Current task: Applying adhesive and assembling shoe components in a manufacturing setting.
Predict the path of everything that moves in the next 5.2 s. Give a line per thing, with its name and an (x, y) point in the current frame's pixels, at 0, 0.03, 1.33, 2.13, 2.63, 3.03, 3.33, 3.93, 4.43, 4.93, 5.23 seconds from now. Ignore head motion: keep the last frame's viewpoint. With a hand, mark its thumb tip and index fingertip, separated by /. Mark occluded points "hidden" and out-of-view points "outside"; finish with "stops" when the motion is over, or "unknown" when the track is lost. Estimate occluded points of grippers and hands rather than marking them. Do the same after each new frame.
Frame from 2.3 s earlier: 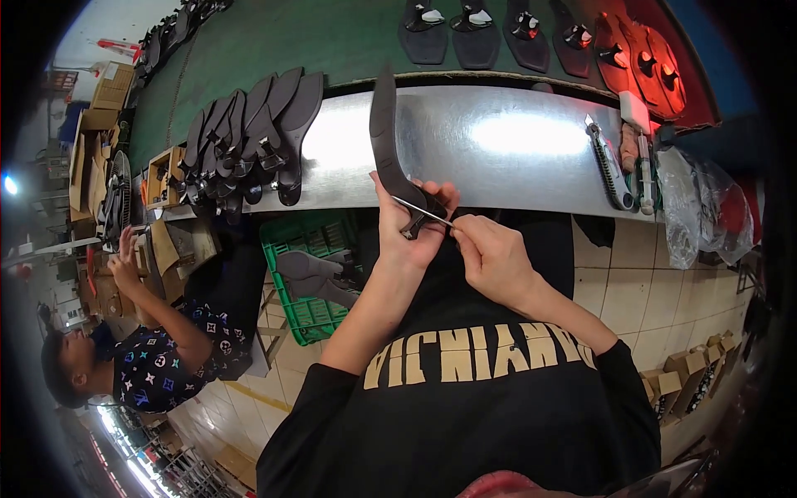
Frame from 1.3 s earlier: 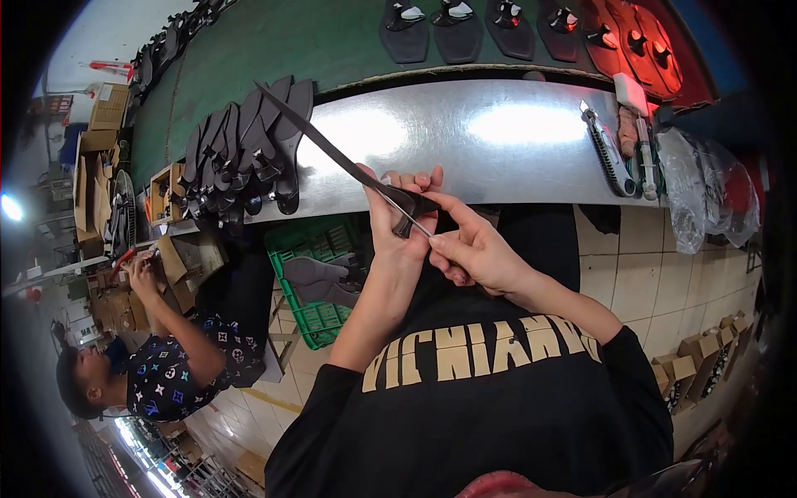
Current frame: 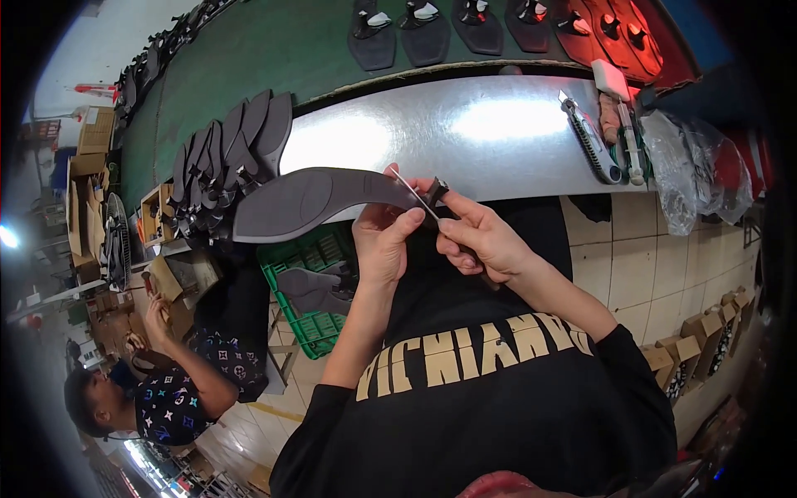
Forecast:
wooden-handled metal awl: (438, 220) (440, 220) (526, 113) (545, 121) stops
black heeled shoe sole: (371, 32) (371, 32) (371, 32) (424, 141) (448, 196) (447, 201) (446, 202) (446, 205) (447, 208) (451, 211) (451, 221)
left hand: (416, 210)/(394, 170) (417, 212)/(393, 171) (195, 112)/(185, 103) (396, 134)/(397, 107) (394, 204)/(394, 169) (398, 208)/(394, 170) (400, 210)/(394, 173) (400, 215)/(394, 177) (402, 217)/(397, 180) (407, 222)/(402, 182) (404, 232)/(405, 195)
right hand: (442, 225)/(424, 187) (443, 226)/(423, 189) (532, 128)/(523, 109) (494, 134)/(481, 113) (466, 226)/(461, 167) (472, 227)/(460, 187) (470, 225)/(457, 186) (473, 230)/(458, 189) (471, 234)/(457, 191) (470, 231)/(452, 191) (467, 235)/(447, 195)

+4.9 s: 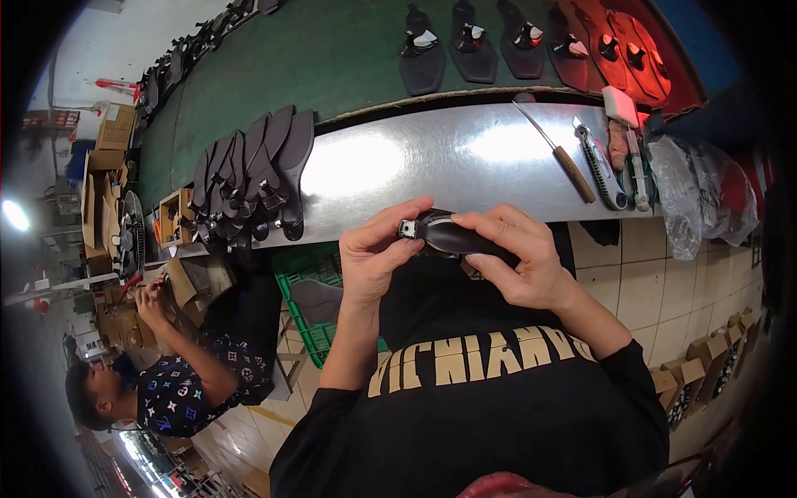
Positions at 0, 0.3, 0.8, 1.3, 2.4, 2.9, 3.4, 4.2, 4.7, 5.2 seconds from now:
wooden-handled metal awl: (554, 148) (554, 148) (554, 148) (554, 148) (554, 148) (554, 148) (554, 148) (453, 250) (443, 263) (445, 259)
black heeled shoe sole: (461, 238) (460, 247) (454, 253) (448, 246) (451, 257) (452, 266) (443, 216) (452, 171) (473, 201) (476, 215)
left hand: (419, 246)/(416, 208) (416, 255)/(419, 221) (414, 265)/(431, 236) (419, 246)/(431, 208) (419, 239)/(439, 218) (439, 253)/(446, 249) (370, 228)/(375, 214) (399, 208)/(419, 214) (350, 217)/(408, 228) (323, 235)/(401, 232)
right hand: (478, 257)/(463, 220) (476, 260)/(458, 223) (470, 265)/(453, 232) (467, 254)/(459, 240) (470, 252)/(473, 238) (465, 263)/(477, 254) (500, 179)/(499, 149) (460, 254)/(444, 224) (448, 265)/(433, 235) (456, 266)/(451, 263)

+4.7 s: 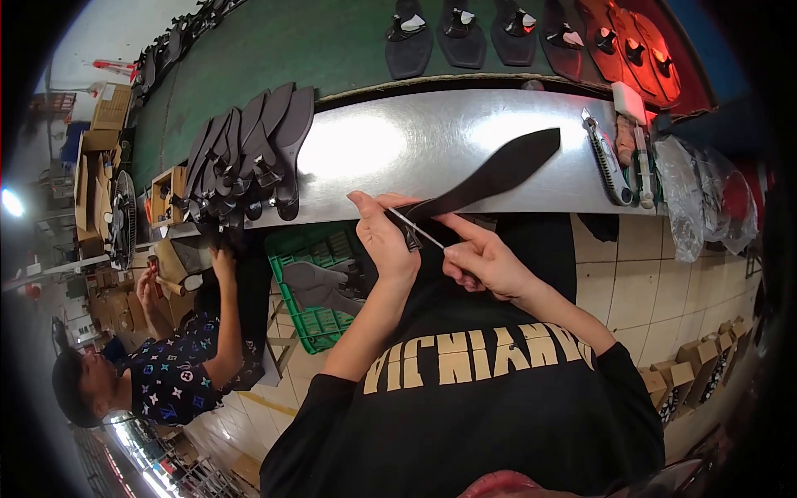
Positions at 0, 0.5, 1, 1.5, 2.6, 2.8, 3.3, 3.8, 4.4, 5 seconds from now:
wooden-handled metal awl: (443, 248) (446, 244) (448, 237) (465, 204) (472, 211) (472, 204) (573, 134) (524, 92) (523, 171) (484, 158)
black heeled shoe sole: (476, 186) (479, 199) (373, 125) (172, 154) (255, 123) stops
bunch of black heeled soles: (321, 285) (321, 285) (321, 285) (321, 285) (327, 300) (292, 313) (483, 164) (509, 169) (500, 157) (500, 157)
black heeled shoe sole: hidden hidden hidden hidden hidden hidden hidden (519, 184) (485, 223) (399, 225)
left hand: (348, 196)/(409, 210) (319, 214)/(401, 214) (385, 167)/(408, 195) (144, 217)/(184, 196) (321, 324)/(307, 305) (286, 347)/(268, 323) (463, 181)/(446, 175) (496, 122)/(487, 104) (458, 132)/(458, 106) (386, 111)/(438, 111)
right hand: (449, 251)/(434, 219) (458, 251)/(453, 248) (458, 246)/(458, 246) (471, 209)/(471, 218) (481, 216)/(479, 221) (480, 211)/(478, 216) (571, 161)/(568, 141) (525, 126)/(523, 103) (500, 189)/(496, 189) (496, 178)/(487, 156)

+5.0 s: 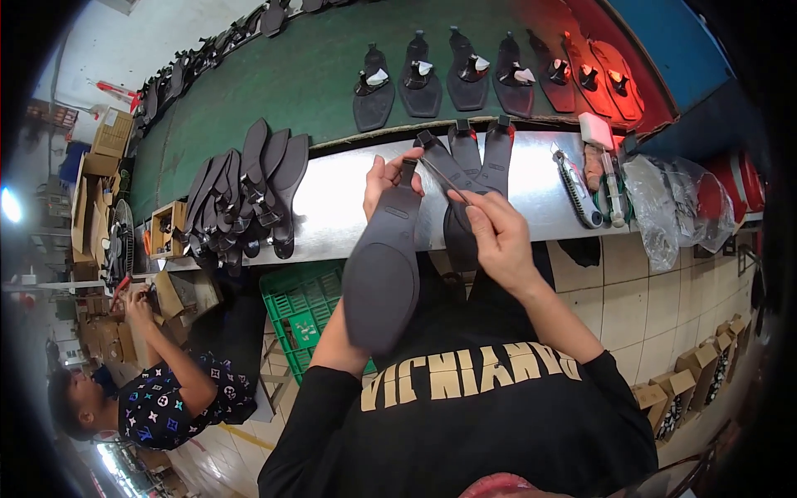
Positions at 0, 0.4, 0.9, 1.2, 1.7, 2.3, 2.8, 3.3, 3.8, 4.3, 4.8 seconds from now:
wooden-handled metal awl: (458, 195) (454, 263) (452, 279) (451, 283) (455, 287) (449, 298) (453, 295) (454, 295) (460, 288) (530, 170) (522, 184)
black heeled shoe sole: (386, 259) (401, 331) (418, 359) (427, 366) (434, 376) (400, 373) (406, 375) (400, 376) (423, 372) (251, 178) (185, 195)
left hand: (374, 156)/(419, 155) (389, 206)/(445, 223) (396, 237)/(445, 253) (396, 250)/(440, 262) (403, 265)/(433, 272) (396, 266)/(434, 270) (398, 273)/(429, 278) (405, 272)/(437, 274) (423, 271)/(446, 271) (198, 220)/(184, 206) (169, 213)/(157, 200)
right hand: (470, 212)/(461, 193) (461, 272)/(449, 220) (455, 287)/(439, 248) (453, 290)/(439, 254) (458, 295)/(440, 265) (450, 305)/(434, 275) (452, 302)/(438, 273) (454, 302)/(439, 270) (461, 295)/(444, 270) (524, 192)/(516, 163) (528, 190)/(520, 172)

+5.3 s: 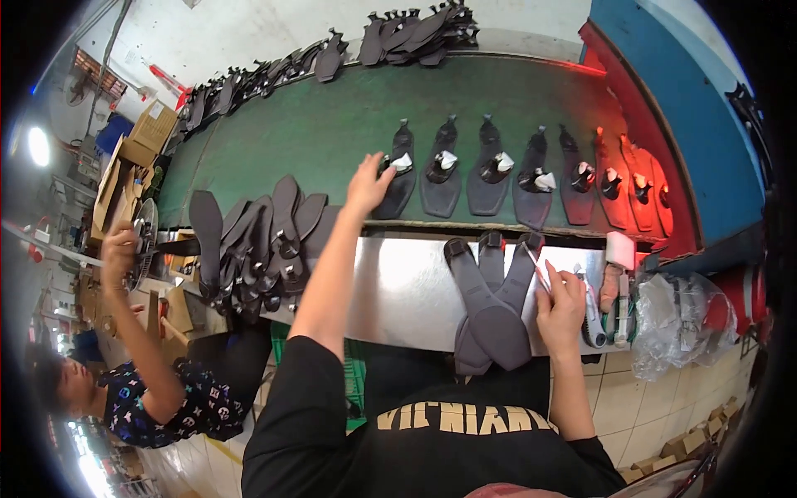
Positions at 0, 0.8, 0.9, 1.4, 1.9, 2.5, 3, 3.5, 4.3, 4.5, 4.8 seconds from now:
wooden-handled metal awl: (549, 289) (556, 306) stops
black heeled shoe sole: (395, 176) (480, 355) (478, 356) (464, 357) (465, 359) (465, 371) (470, 367) (467, 373) stops
left hand: (396, 171)/(378, 153) (432, 347)/(439, 325) (429, 347)/(437, 325) (423, 352)/(431, 323) (425, 355)/(431, 327) (422, 368)/(433, 345) (433, 362)/(449, 335) (431, 363)/(446, 336) (434, 365)/(448, 354) (442, 367)/(450, 360) (440, 370)/(440, 365)
right hand: (549, 293)/(554, 265) (505, 364)/(524, 340) (500, 374)/(526, 352) (473, 385)/(477, 352) (473, 385)/(475, 353) (472, 389)/(468, 361) (473, 379)/(472, 357) (460, 394)/(461, 380) (466, 381)/(475, 364) (466, 381)/(475, 367) (464, 378)/(467, 370)

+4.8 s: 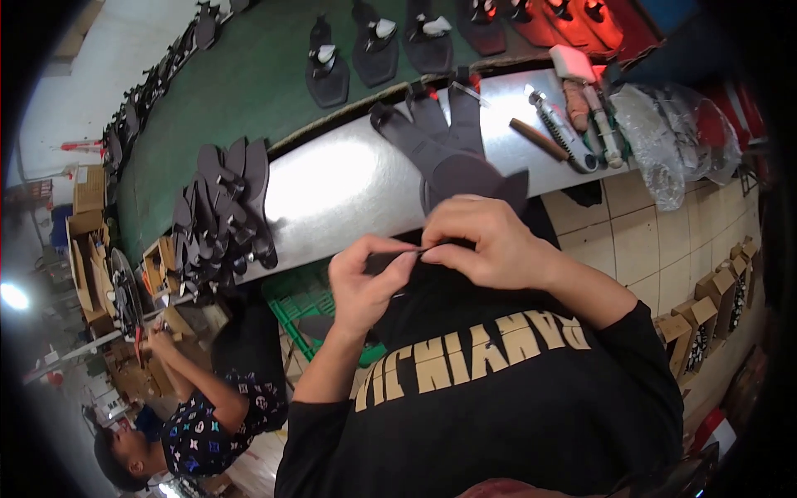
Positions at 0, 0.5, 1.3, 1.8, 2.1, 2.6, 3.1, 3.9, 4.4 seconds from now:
wooden-handled metal awl: (512, 121) (515, 129) (440, 233) (433, 244) (423, 242) (400, 253) (416, 222) (409, 254) (409, 250)
black heeled shoe sole: (436, 243) (419, 185) (431, 153) (449, 182) (431, 173) (351, 142) hidden hidden hidden
black heeled shoe sole: (317, 333) (317, 333) (317, 333) (317, 333) (317, 333) (317, 333) (317, 333) (324, 333) (276, 382)
left hand: (406, 254)/(404, 249) (368, 233)/(376, 219) (383, 194)/(403, 194) (325, 219)/(383, 218) (316, 215)/(370, 221) (319, 203)/(348, 205) (179, 322)/(186, 315) (363, 338)/(355, 342) (252, 362)/(222, 347)
right hand: (436, 251)/(434, 240) (523, 136)/(517, 116) (445, 240)/(430, 197) (436, 249)/(416, 229) (434, 253)/(421, 248) (413, 262)/(411, 263) (423, 227)/(423, 236) (418, 258)/(418, 261) (415, 260)/(401, 255)

